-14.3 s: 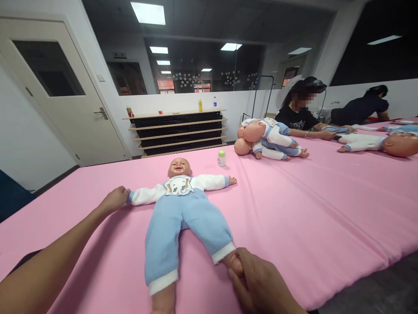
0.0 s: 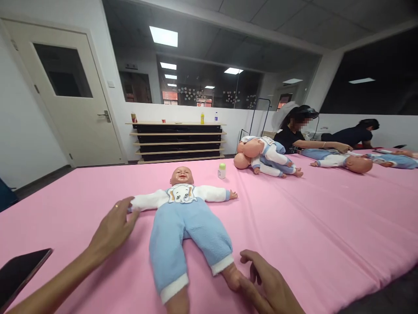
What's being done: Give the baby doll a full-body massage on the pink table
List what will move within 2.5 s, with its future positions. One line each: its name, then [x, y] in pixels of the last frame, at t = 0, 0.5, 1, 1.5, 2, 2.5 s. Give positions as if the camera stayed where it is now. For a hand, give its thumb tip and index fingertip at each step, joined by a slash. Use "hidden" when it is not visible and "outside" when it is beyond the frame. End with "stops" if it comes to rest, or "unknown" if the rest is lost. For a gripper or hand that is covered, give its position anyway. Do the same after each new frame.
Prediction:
right hand: [241, 276]/[239, 259] [214, 304]/[214, 256] [208, 307]/[200, 261] [213, 308]/[203, 274] [189, 213]/[187, 199] [183, 205]/[185, 194]

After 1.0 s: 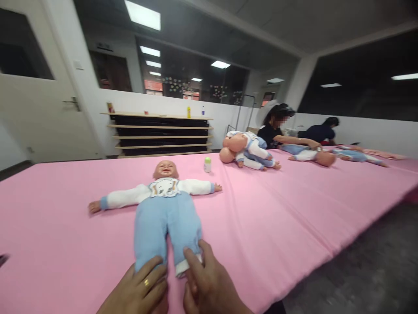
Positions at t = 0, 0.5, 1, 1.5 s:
right hand: [190, 292]/[183, 251] [195, 292]/[186, 263] [172, 206]/[170, 192] [167, 199]/[169, 188]

